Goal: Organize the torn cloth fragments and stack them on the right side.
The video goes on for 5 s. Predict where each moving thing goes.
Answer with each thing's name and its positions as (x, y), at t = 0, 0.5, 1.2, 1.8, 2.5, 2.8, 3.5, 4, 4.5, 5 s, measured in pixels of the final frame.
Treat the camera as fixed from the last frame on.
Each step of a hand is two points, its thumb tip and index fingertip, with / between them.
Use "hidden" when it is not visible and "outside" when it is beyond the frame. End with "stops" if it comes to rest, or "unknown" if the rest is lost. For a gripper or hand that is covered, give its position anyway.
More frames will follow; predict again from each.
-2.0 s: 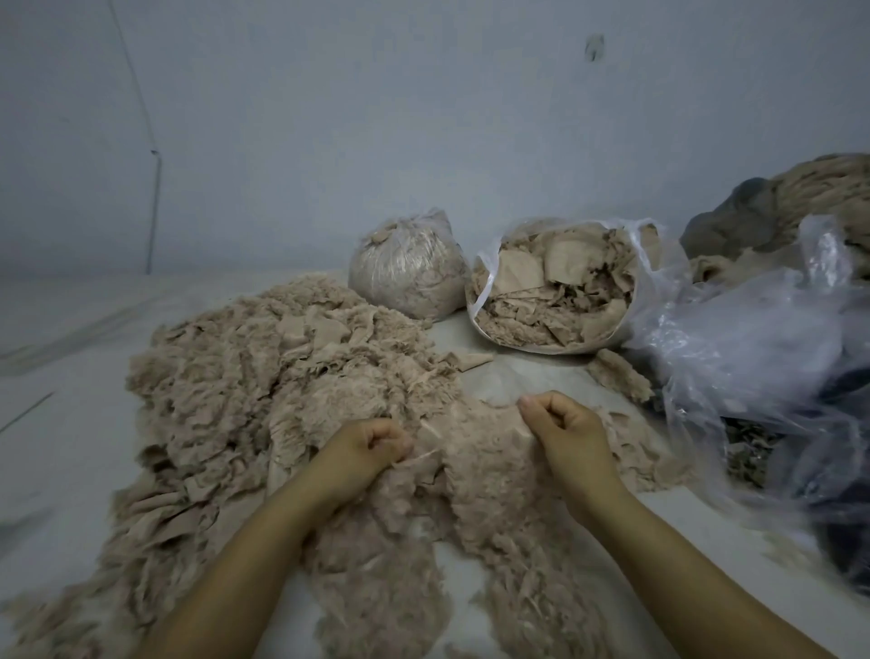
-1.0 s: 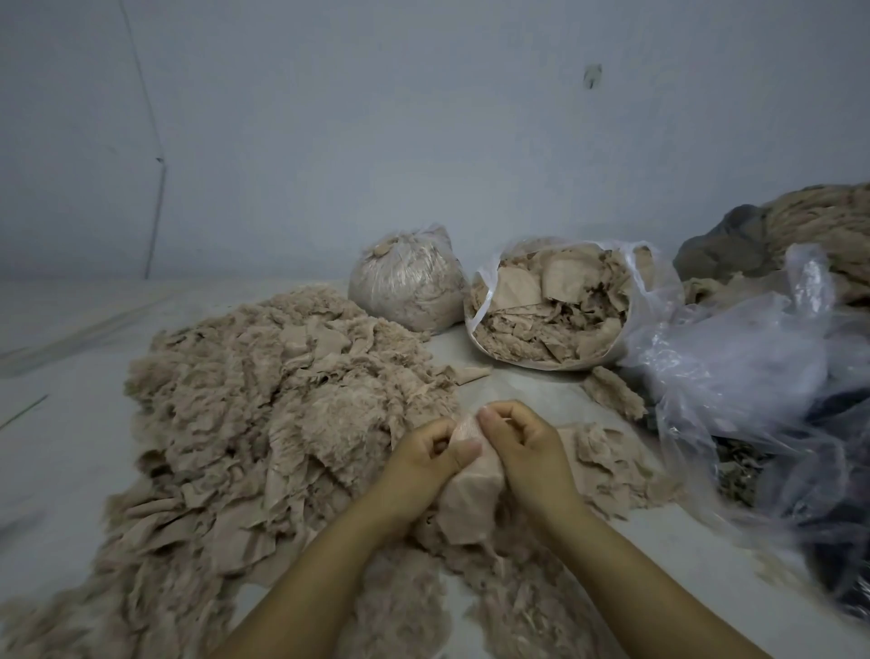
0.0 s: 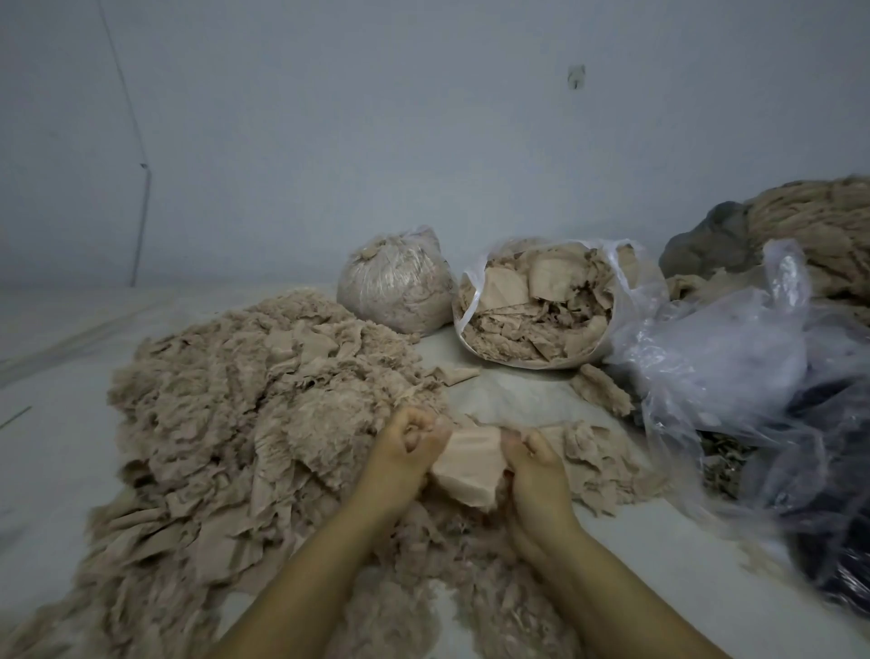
beige furry cloth scrap: (470, 465) (574, 469) (592, 465) stops
beige furry cloth scrap: hidden (409, 519) (409, 508) (444, 526) (445, 519) (447, 513) (465, 490) (449, 488) (429, 512) (426, 540)
left hand: (447, 425)/(435, 435) (433, 528)/(422, 501) (429, 435)/(430, 453) (426, 423)/(421, 444) (435, 437)/(450, 449) (404, 432)/(416, 437) (418, 481)/(437, 485) (429, 434)/(447, 445) (450, 474)/(451, 487) (453, 519)/(456, 505)
right hand: (498, 435)/(495, 445) (597, 421)/(603, 425) (517, 419)/(510, 416) (440, 470)/(448, 481) (469, 446)/(457, 441) (488, 441)/(499, 455) (486, 447)/(475, 445) (500, 447)/(500, 490) (521, 437)/(518, 474) (473, 495)/(499, 526)

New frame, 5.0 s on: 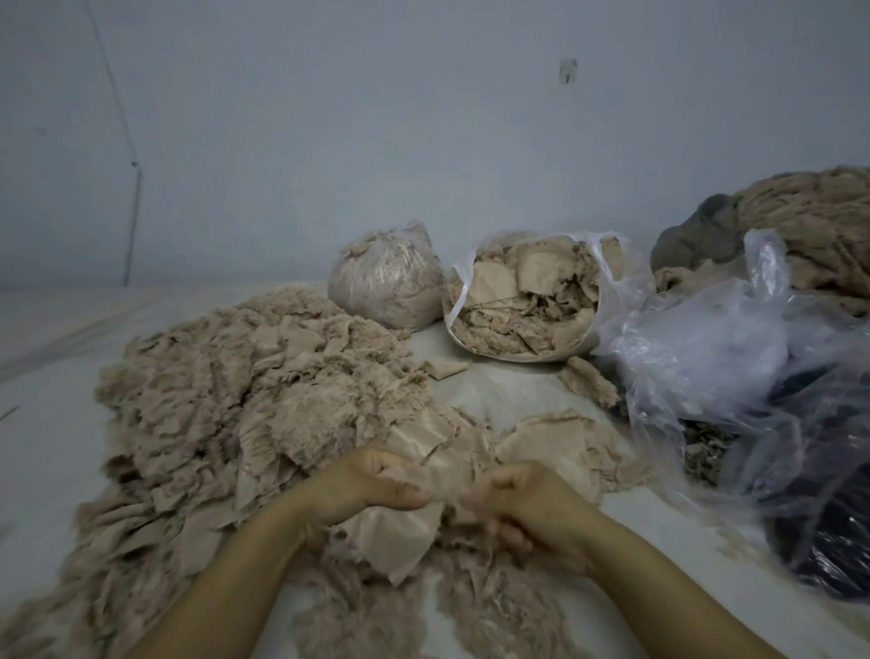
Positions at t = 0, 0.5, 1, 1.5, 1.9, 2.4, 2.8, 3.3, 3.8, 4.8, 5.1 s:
beige furry cloth scrap: (401, 530) (438, 518) (544, 467) (563, 461) stops
beige furry cloth scrap: hidden hidden (382, 532) (442, 493) (438, 487) (428, 499) (413, 486) (409, 483) (414, 483) (438, 483) (428, 480)
left hand: (433, 510)/(436, 496) (454, 447)/(467, 469) (431, 410)/(433, 434) (453, 461)/(456, 437) (409, 414)/(441, 467) (436, 450)/(445, 444) (394, 426)/(408, 431) (400, 423)/(414, 425) (409, 419)/(423, 420) (428, 440)/(440, 438) (414, 437)/(426, 437)
right hand: (454, 486)/(478, 516) (443, 452)/(442, 460) (540, 408)/(549, 397) (459, 449)/(443, 468) (464, 472)/(451, 463) (448, 455)/(437, 451) (467, 454)/(478, 481) (455, 467)/(464, 516) (422, 510)/(425, 511) (491, 438)/(494, 471) (544, 432)/(529, 465)

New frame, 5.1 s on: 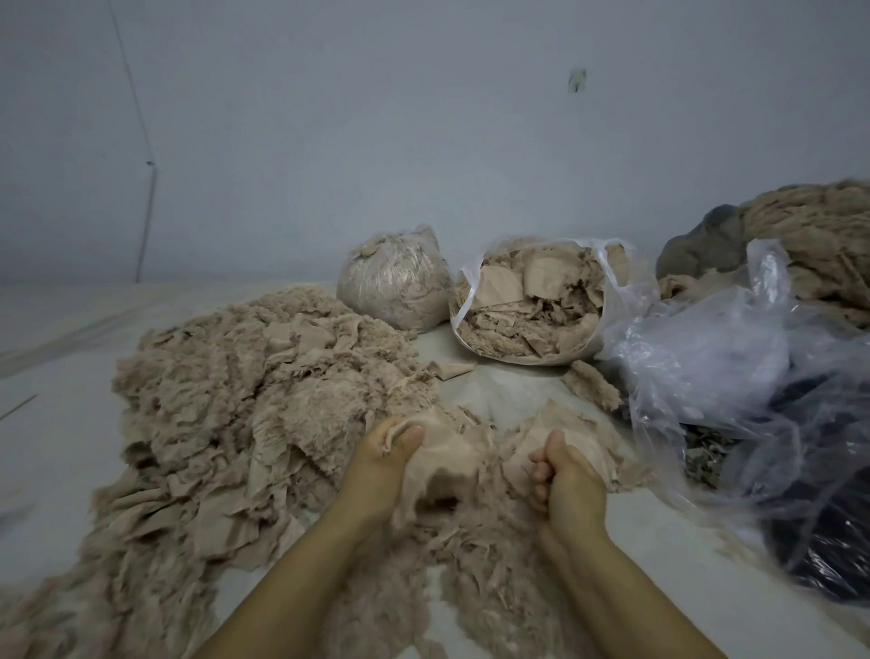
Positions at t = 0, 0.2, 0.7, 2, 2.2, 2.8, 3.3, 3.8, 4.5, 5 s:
beige furry cloth scrap: (435, 469) (434, 473) (475, 490) (491, 461) (517, 450) (561, 452) stops
beige furry cloth scrap: hidden hidden hidden hidden hidden (394, 570) (399, 529) (425, 516) (446, 507) (426, 495)
left hand: (421, 429)/(433, 430) (426, 430)/(438, 430) (429, 421)/(444, 441) (444, 421)/(454, 451) (412, 417)/(419, 449) (407, 516)/(400, 523) (398, 460)/(408, 473) (431, 481)/(436, 464) (442, 522)/(450, 480) (396, 459)/(419, 456)
right hand: (546, 429)/(532, 459) (467, 435)/(443, 481) (464, 452)/(447, 471) (525, 400)/(511, 423) (555, 394)/(541, 409) (400, 548)/(414, 525) (433, 486)/(431, 494) (446, 503)/(437, 493) (463, 460)/(455, 498) (459, 479)/(453, 488)

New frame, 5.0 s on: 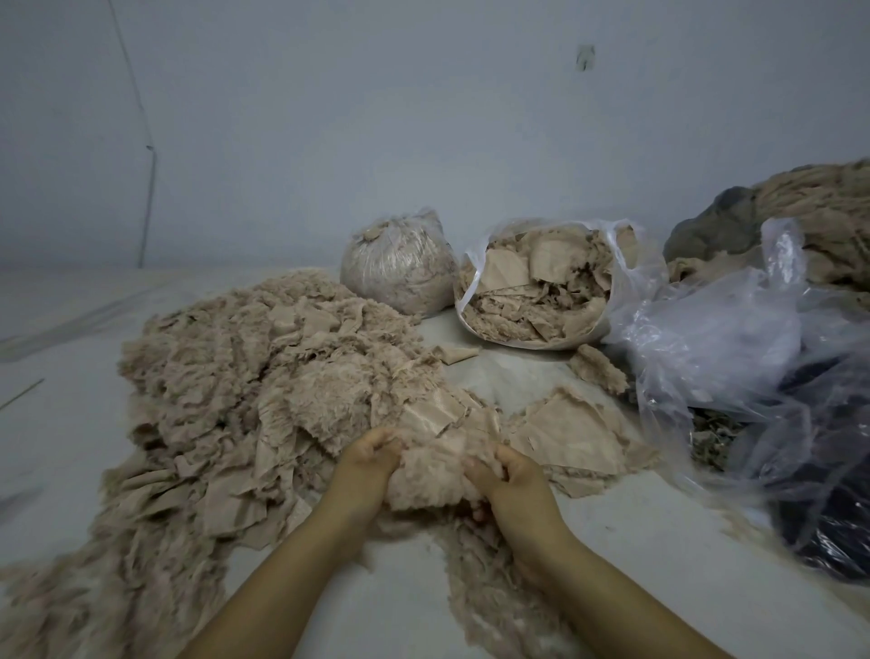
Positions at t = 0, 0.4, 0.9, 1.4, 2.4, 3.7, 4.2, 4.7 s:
beige furry cloth scrap: (432, 476) (445, 462) (460, 467) (441, 483) (549, 422) (568, 419) stops
left hand: (402, 440)/(425, 437) (376, 426)/(391, 443) (431, 421)/(463, 466) (439, 419)/(457, 433) (423, 448)/(420, 475) (372, 489)/(379, 493) (416, 439)/(420, 442) (420, 423)/(426, 393)
right hand: (465, 460)/(459, 470) (484, 431)/(487, 442) (470, 448)/(468, 437) (510, 427)/(496, 460) (559, 370)/(550, 384) (457, 450)/(470, 426) (436, 418)/(443, 433) (481, 438)/(478, 427)

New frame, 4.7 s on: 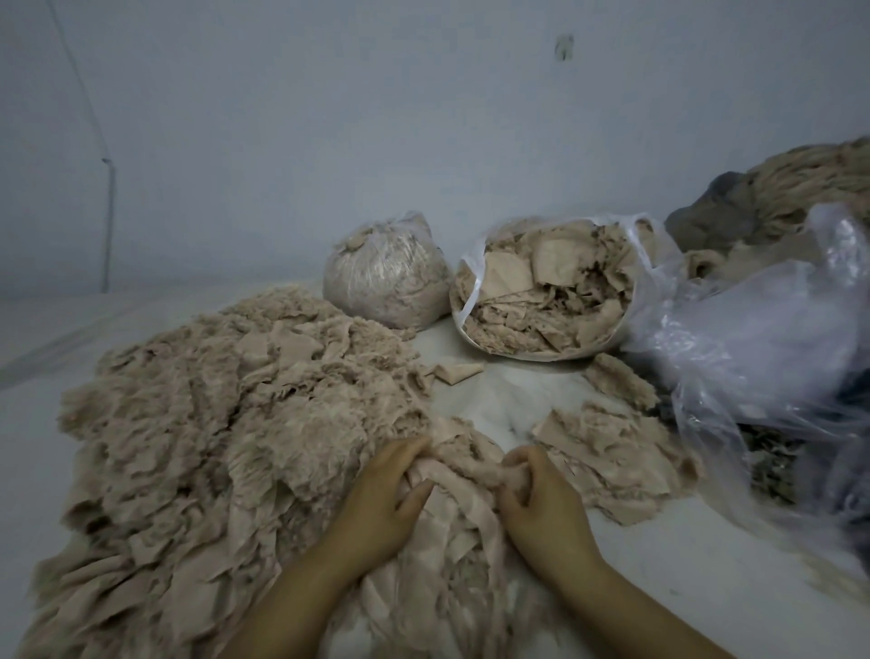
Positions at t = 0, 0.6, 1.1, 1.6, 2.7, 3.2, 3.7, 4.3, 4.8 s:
beige furry cloth scrap: (451, 523) (444, 555) (469, 533) (447, 532) (450, 533) (482, 474) (499, 479) (505, 471) (565, 419)
left hand: (432, 469)/(435, 431) (421, 475)/(433, 447) (468, 484)/(466, 506) (450, 476)/(454, 492) (419, 431)/(423, 466) (400, 422)/(429, 465) (424, 434)/(446, 468) (475, 471)/(480, 497) (451, 478)/(447, 513)
right hand: (505, 481)/(501, 468) (480, 503)/(454, 502) (478, 465)/(475, 467) (528, 438)/(519, 461) (441, 496)/(442, 503) (501, 430)/(481, 436) (515, 432)/(499, 441) (530, 423)/(518, 427) (567, 378)/(570, 394)

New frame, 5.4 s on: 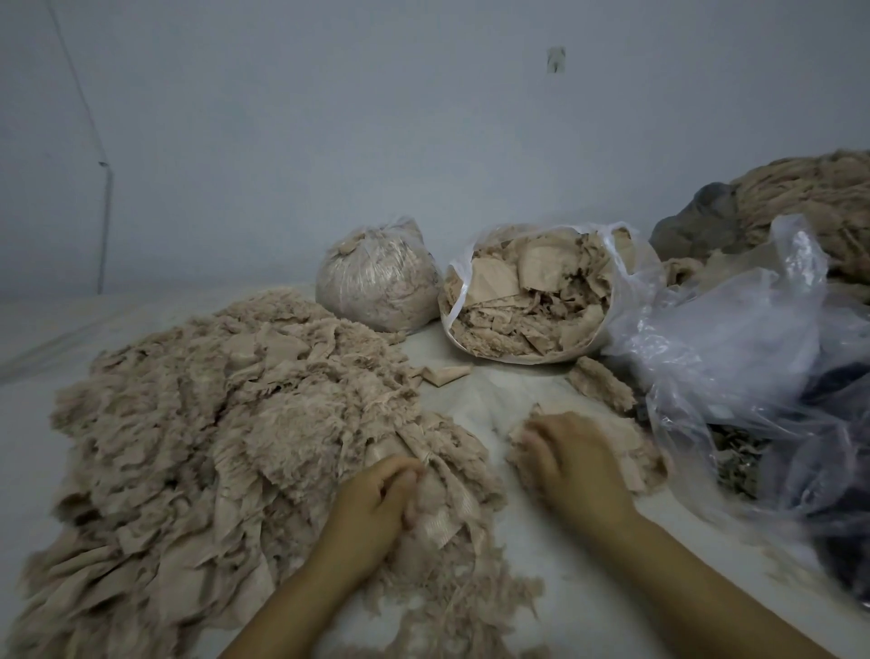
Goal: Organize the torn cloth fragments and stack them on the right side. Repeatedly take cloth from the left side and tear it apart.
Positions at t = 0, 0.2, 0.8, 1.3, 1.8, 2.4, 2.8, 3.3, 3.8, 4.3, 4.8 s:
beige furry cloth scrap: (609, 438) (589, 437) stops
beige furry cloth scrap: hidden hidden hidden (385, 429) (413, 407) (421, 479) (385, 514) (464, 475) (448, 590) (449, 543) (418, 602)
left hand: (411, 470)/(432, 479) (399, 462)/(404, 479) (397, 443)/(337, 409) (417, 478)/(419, 503) (371, 518)/(359, 444) (405, 523)/(384, 492) (363, 494)/(358, 513) (378, 633)/(382, 612) (414, 573)/(450, 502) (410, 524)/(426, 535) (427, 557)/(426, 501)
right hand: (528, 431)/(523, 425) (445, 498)/(457, 491) (459, 489)/(482, 494) (395, 421)/(405, 448) (443, 347)/(442, 352) (397, 598)/(373, 604) (412, 528)/(423, 488) (492, 467)/(478, 472) (425, 534)/(443, 566) (454, 517)/(471, 463) (415, 534)/(420, 520)

